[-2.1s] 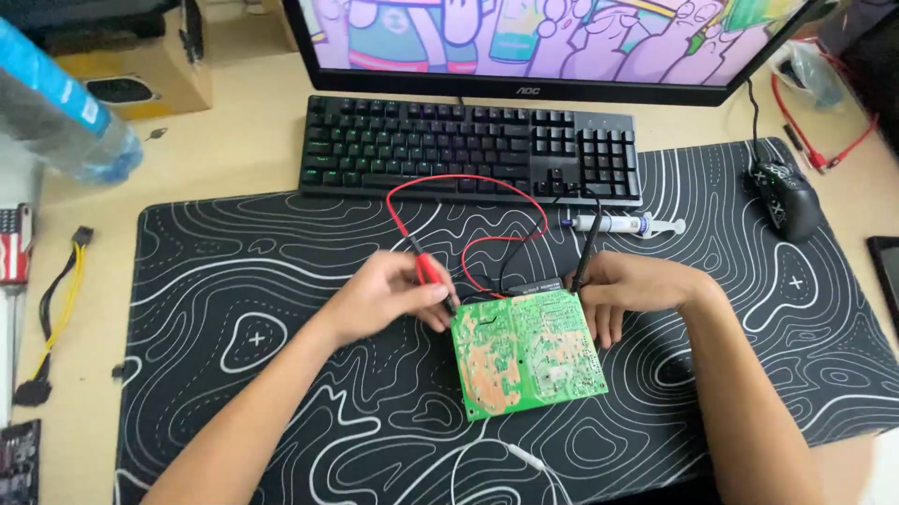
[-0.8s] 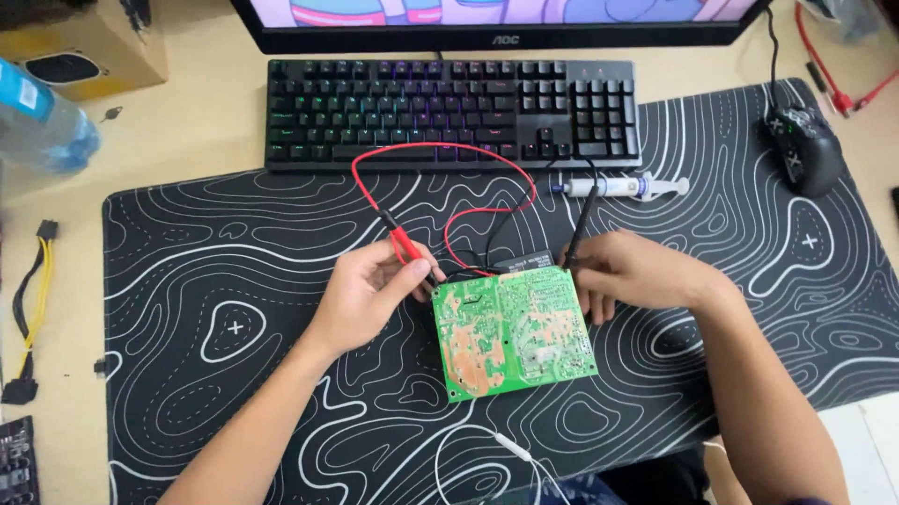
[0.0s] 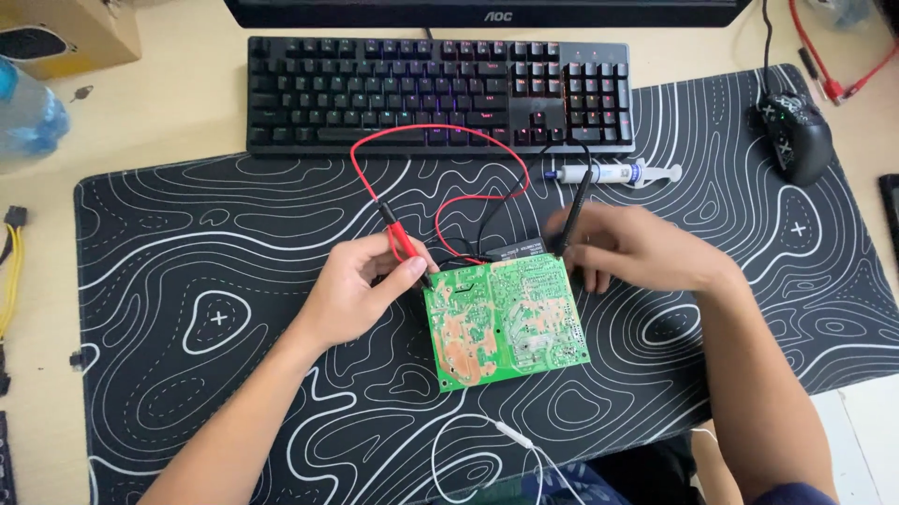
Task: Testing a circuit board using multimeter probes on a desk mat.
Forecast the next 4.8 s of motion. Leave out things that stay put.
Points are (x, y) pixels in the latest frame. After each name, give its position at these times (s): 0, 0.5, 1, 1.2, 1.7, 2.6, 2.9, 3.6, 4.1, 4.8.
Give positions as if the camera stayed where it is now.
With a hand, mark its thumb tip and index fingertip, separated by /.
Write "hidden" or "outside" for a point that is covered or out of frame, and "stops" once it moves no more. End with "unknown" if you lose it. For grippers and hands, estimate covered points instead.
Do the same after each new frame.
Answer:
black multimeter probe: (575, 213) (572, 212) (578, 238) (578, 239) (578, 237) (588, 237) (579, 234) (579, 228) (579, 212) (576, 211)
right hand: (576, 251)/(554, 235) (612, 172)/(568, 170) (593, 205)/(572, 212) (594, 212)/(570, 222) (592, 221)/(565, 215) (615, 205)/(587, 217) (594, 209)/(571, 215) (598, 199)/(576, 191) (603, 163)/(574, 181) (592, 182)/(570, 180)

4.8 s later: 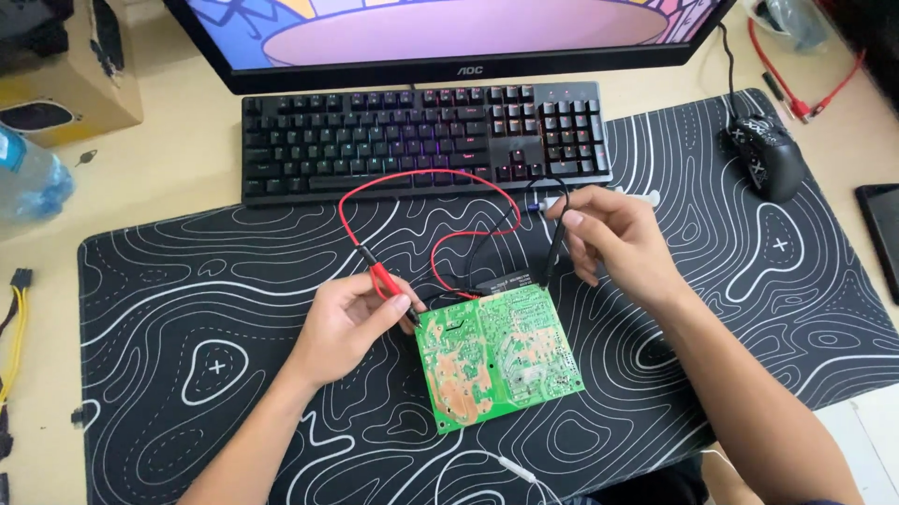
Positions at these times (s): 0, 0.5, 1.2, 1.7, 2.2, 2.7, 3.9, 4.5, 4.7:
red multimeter probe: (386, 283) (383, 275) (378, 275) (378, 275) (379, 276) (377, 274) (403, 308) (397, 297) (399, 305)
left hand: (410, 302)/(420, 297) (407, 293)/(416, 292) (405, 290)/(414, 284) (403, 293)/(414, 286) (404, 293)/(413, 286) (401, 289)/(410, 284) (425, 330)/(439, 314) (420, 315)/(430, 308) (423, 325)/(432, 315)
right hand: (569, 215)/(549, 213) (545, 292)/(536, 290) (539, 294)/(534, 291) (545, 306)/(538, 300) stops

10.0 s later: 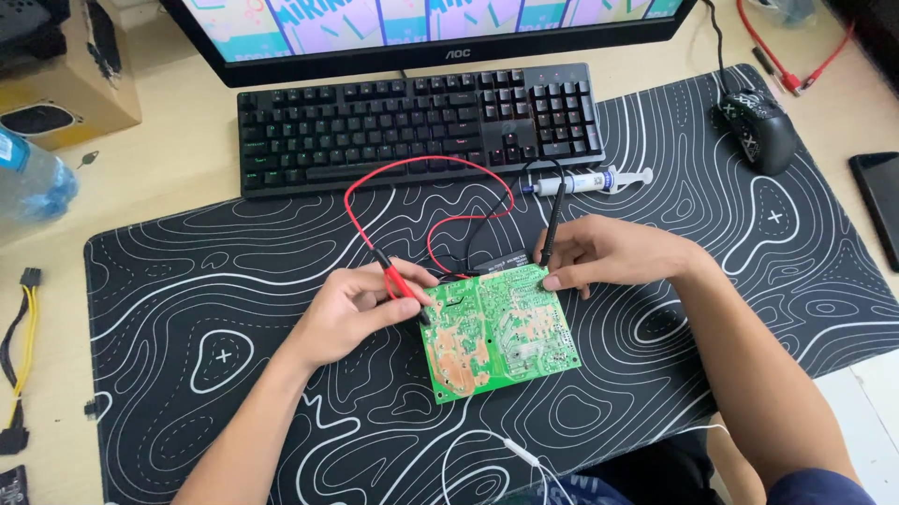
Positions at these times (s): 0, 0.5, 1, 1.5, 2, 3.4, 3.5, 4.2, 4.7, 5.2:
red multimeter probe: (400, 285) (403, 291) (402, 285) (396, 284) (397, 288) (515, 314) (529, 299) (566, 283) (565, 265) (563, 257)
black multimeter probe: (552, 224) (551, 225) (549, 223) (528, 227) (526, 221) (564, 204) stops
green circuit board: (497, 332) (497, 332) (497, 332) (497, 332) (497, 332) (497, 332) (497, 332) (491, 333) (482, 318) (481, 308)
left hand: (420, 308)/(431, 302) (420, 316)/(433, 306) (422, 308)/(433, 299) (414, 310)/(427, 303) (415, 312)/(427, 308) (505, 339)/(496, 323) (485, 335)/(482, 297) (440, 298)/(441, 293) (432, 287)/(436, 283) (453, 321)/(432, 266)
right hand: (545, 289)/(538, 278) (546, 289)/(538, 278) (546, 287)/(535, 274) (550, 287)/(541, 273) (554, 289)/(542, 275) (517, 316)/(508, 318) (531, 299)/(526, 301) (546, 305)/(550, 301) (547, 276)/(539, 268) (549, 266)/(536, 252)

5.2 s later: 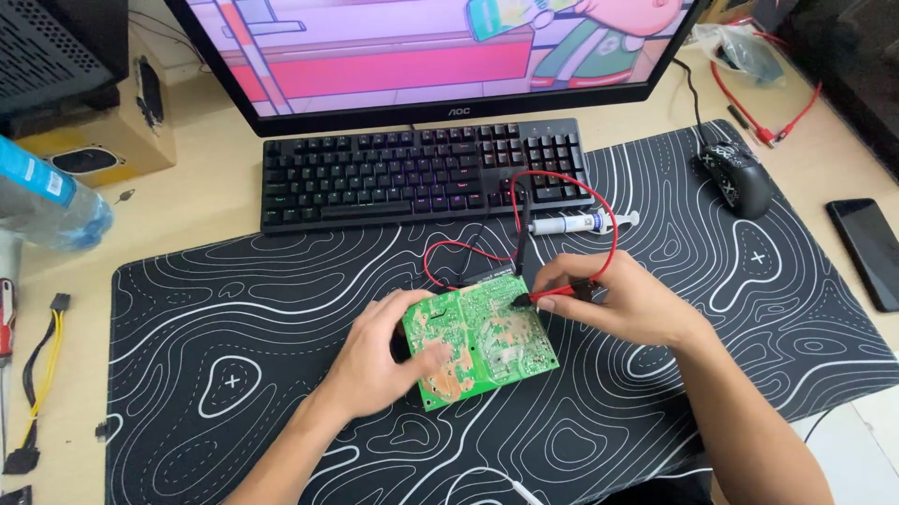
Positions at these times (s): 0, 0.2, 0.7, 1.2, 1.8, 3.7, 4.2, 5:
left hand: (451, 353)/(433, 300) (467, 412)/(442, 293) (464, 425)/(443, 291) (462, 422)/(442, 293) (462, 419)/(442, 293) (185, 324)/(123, 248) unknown
right hand: (540, 301)/(528, 289) (539, 315)/(536, 308) (539, 307)/(530, 300) (540, 304)/(533, 299) (541, 302)/(536, 302) (546, 290)/(538, 290) (538, 299)/(536, 297) (545, 298)/(542, 297)

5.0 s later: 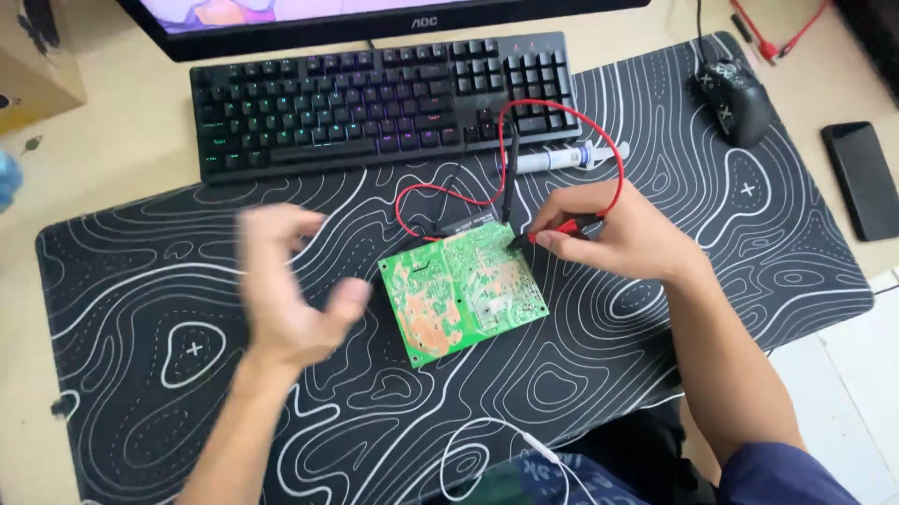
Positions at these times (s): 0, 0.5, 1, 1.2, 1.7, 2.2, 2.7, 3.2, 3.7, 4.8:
red multimeter probe: (560, 229) (563, 226) (561, 225) (558, 229) (554, 233) (560, 230) (560, 228) (551, 224) (532, 233) (539, 227)
left hand: (358, 280)/(321, 224) (444, 377)/(408, 231) (442, 376)/(414, 242) stops
right hand: (536, 242)/(532, 241) (540, 239)/(532, 235) (540, 240)/(529, 236) (538, 242)/(527, 238) (532, 247)/(523, 244) (540, 243)/(529, 243) (538, 243)/(527, 239) (532, 235)/(523, 231) (512, 246)/(503, 235) (523, 239)/(512, 231)

